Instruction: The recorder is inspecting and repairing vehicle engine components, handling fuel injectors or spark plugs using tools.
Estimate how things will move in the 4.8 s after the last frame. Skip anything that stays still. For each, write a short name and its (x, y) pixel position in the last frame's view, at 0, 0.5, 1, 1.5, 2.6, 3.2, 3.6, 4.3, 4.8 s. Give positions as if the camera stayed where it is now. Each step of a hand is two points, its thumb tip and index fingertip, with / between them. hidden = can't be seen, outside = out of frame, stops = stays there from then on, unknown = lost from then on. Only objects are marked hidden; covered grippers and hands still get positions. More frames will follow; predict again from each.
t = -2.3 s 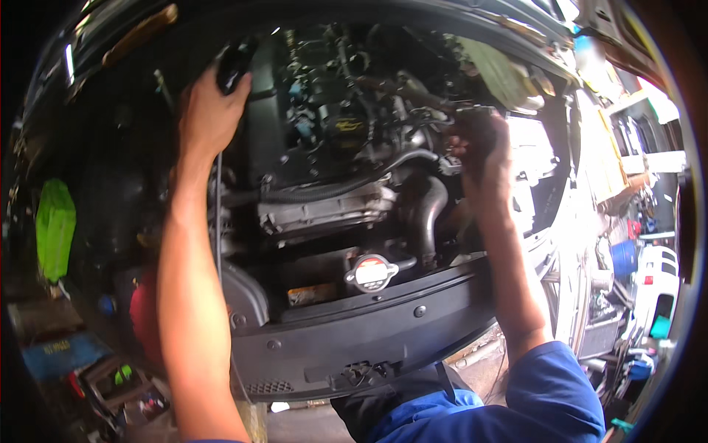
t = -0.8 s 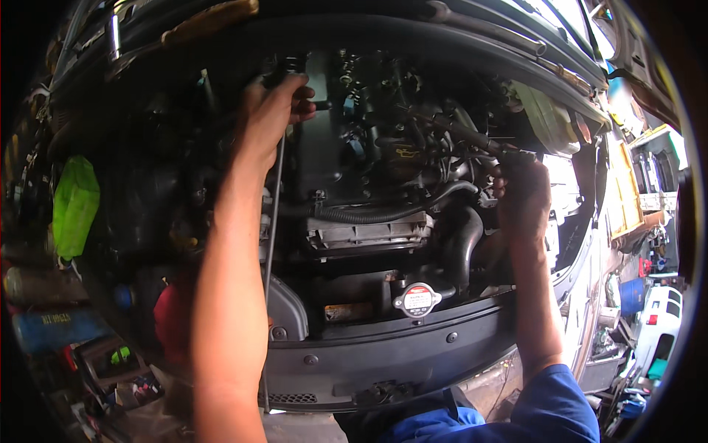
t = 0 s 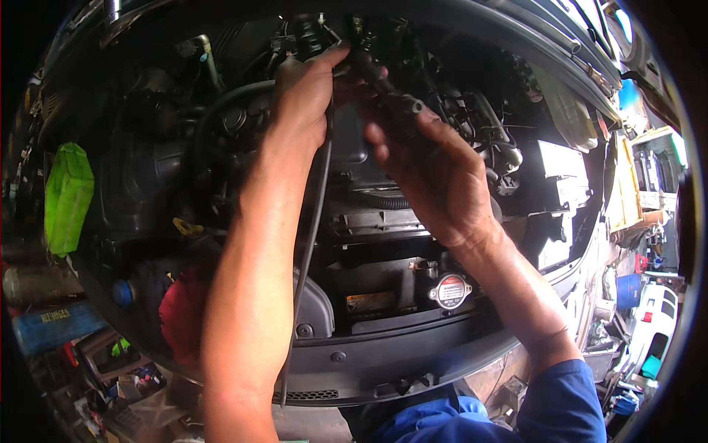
black corded work light: (311, 42) (308, 39) (299, 48) (305, 57) (317, 56) (316, 56) (314, 56) (316, 51) (315, 48)
long dark metal fuel rail: (387, 93) (378, 100) (387, 72) (418, 82) hidden hidden hidden hidden hidden
left hand: (345, 43)/(357, 51) (348, 53)/(349, 62) (332, 50)/(326, 57) (326, 65)/(303, 51) (329, 78)/(294, 56) (329, 78)/(292, 53) (326, 78)/(290, 55) (328, 74)/(290, 53) (326, 74)/(291, 59)
right hand: (433, 114)/(403, 103) (388, 154)/(412, 93) (420, 122)/(435, 78) (478, 113)/(472, 86) (444, 58)/(444, 57) (434, 38)/(435, 45) (443, 28)/(444, 34) (434, 1)/(435, 6) outside

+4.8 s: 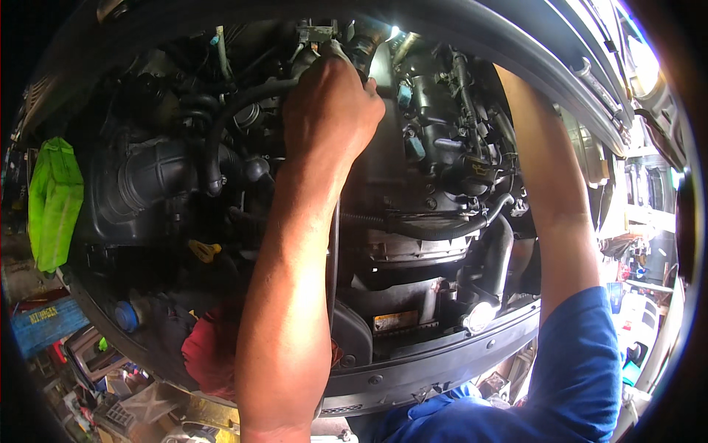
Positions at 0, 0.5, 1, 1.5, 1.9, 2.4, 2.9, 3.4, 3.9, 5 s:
black corded work light: (362, 51) (362, 52) (360, 53) (350, 52) (345, 60) (341, 76) (337, 77) (327, 84) (333, 58) (329, 55)
left hand: (374, 84)/(330, 58) (377, 86)/(337, 59) (371, 86)/(339, 67) (364, 78)/(336, 68) (367, 84)/(330, 59) (363, 89)/(333, 68) (360, 89)/(326, 59) (361, 85)/(307, 67) (433, 124)/(361, 90) (233, 405)/(235, 402)
right hand: outside/(449, 0) (414, 18)/(416, 18) (388, 31)/(388, 28) (398, 32)/(397, 27) (396, 34)/(394, 26) (386, 40)/(382, 29) (416, 57)/(411, 41) (512, 296)/(521, 274) (511, 269)/(509, 256) (134, 290)/(127, 257)

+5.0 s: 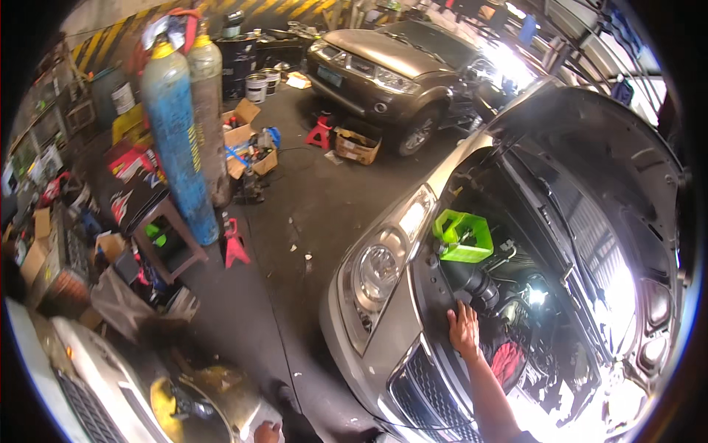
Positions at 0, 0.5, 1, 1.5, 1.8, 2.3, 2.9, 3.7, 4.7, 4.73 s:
left hand: (281, 421)/(276, 420) (264, 377)/(271, 385) (259, 367)/(257, 375) (257, 376)/(243, 375) (325, 400)/(321, 388) (470, 393)/(470, 376) (501, 363)/(501, 351) (501, 359)/(498, 348) (517, 395)/(518, 387) (517, 395)/(518, 387)
right hand: (450, 311)/(461, 298) (449, 315)/(461, 305) (440, 315)/(457, 302) (405, 437)/(406, 433) outside outside (533, 425)/(540, 422) (530, 428)/(542, 421) (547, 415)/(549, 414) (547, 415)/(549, 414)

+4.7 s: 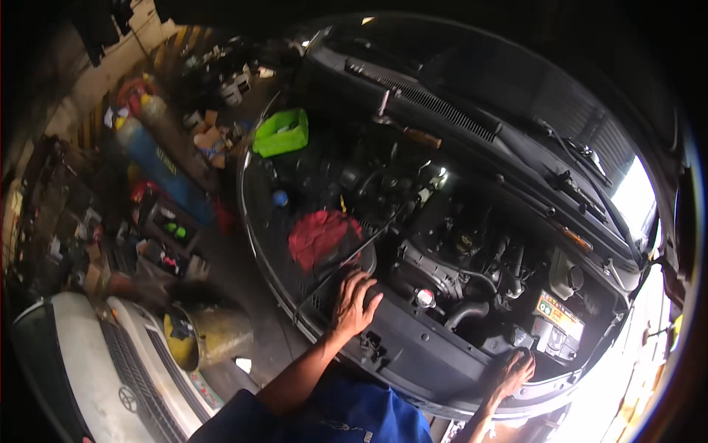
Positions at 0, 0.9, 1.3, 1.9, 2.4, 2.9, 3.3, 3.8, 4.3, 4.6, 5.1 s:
small curved metal bracket: hidden hidden hidden hidden hidden hidden hidden (288, 119) (259, 170) (272, 190) (288, 206)
left hand: (382, 294)/(375, 279) (246, 421)/(242, 418) (225, 388)/(227, 392) (218, 264)/(223, 264) (257, 121)/(260, 117) (299, 129)/(303, 129) (303, 141)/(302, 142) (284, 125)/(287, 114) (247, 170)/(260, 159) (254, 152)/(264, 139) (290, 144)/(293, 145)
right hand: (519, 352)/(526, 351) (450, 363)/(462, 353) (319, 307)/(318, 297) (280, 230)/(279, 222) (288, 214)/(296, 206) (288, 222)/(293, 215) (286, 225)/(290, 218) (287, 220)/(291, 213) (250, 173)/(261, 177) (273, 188)/(281, 192) (288, 207)/(298, 203)

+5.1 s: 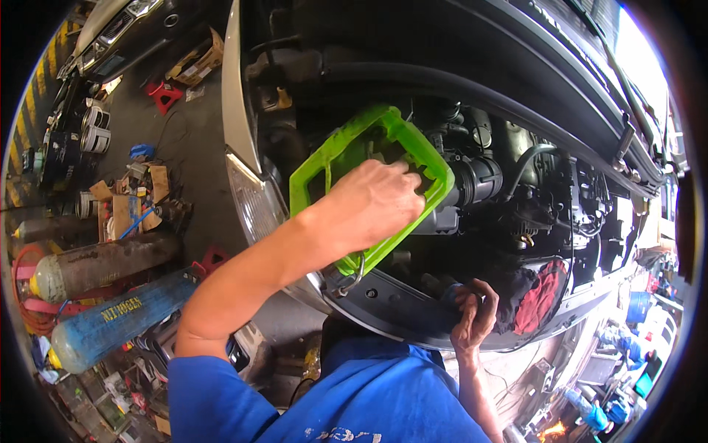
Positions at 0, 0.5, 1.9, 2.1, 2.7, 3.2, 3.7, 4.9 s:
black corded work light: (564, 157) (564, 157) (564, 157) (564, 157) (564, 157) (564, 157) (585, 160) (584, 166)
small curved metal bracket: (469, 295) (466, 293) (492, 308) (506, 337) (544, 367) (588, 321) (615, 235) (554, 118)
small metal bolt: hidden hidden (360, 352) (419, 378) hidden hidden hidden hidden
left hand: (402, 203)/(403, 199) (380, 169)/(384, 164) (352, 357)/(359, 330) (420, 382)/(424, 367) (510, 360)/(506, 361) (576, 201)/(562, 191) (584, 171)/(567, 155) (581, 173)/(566, 161)
right hand: (473, 297)/(477, 281) (469, 294)/(473, 279) (498, 314)/(495, 298) (506, 347)/(507, 326) (546, 369)/(547, 353) (588, 330)/(588, 310) (615, 243)/(613, 229) (557, 118)/(559, 110)

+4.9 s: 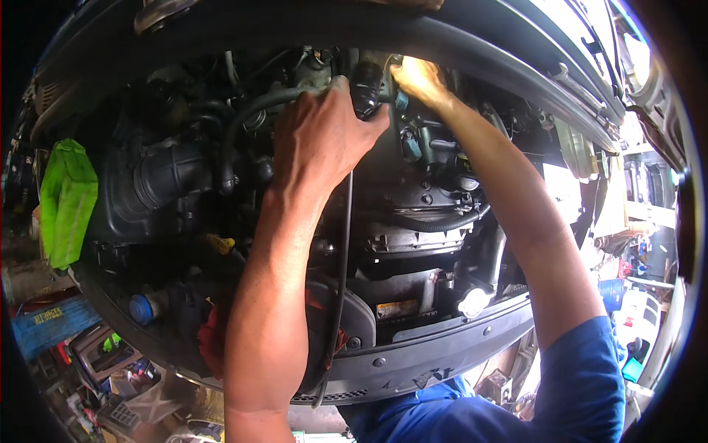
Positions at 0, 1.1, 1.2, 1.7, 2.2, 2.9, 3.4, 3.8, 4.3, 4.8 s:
small curved metal bracket: (391, 64) (392, 69) (395, 69) hidden hidden hidden hidden (441, 79) (429, 72) (410, 68)
right hand: (392, 62)/(400, 52) (396, 67)/(396, 64) (395, 66)/(394, 64) (396, 62)/(396, 58) (458, 35)/(449, 31) (415, 40)/(413, 42) (414, 45)/(414, 47) (440, 58)/(432, 62) (439, 66)/(427, 64) (416, 60)/(405, 68)

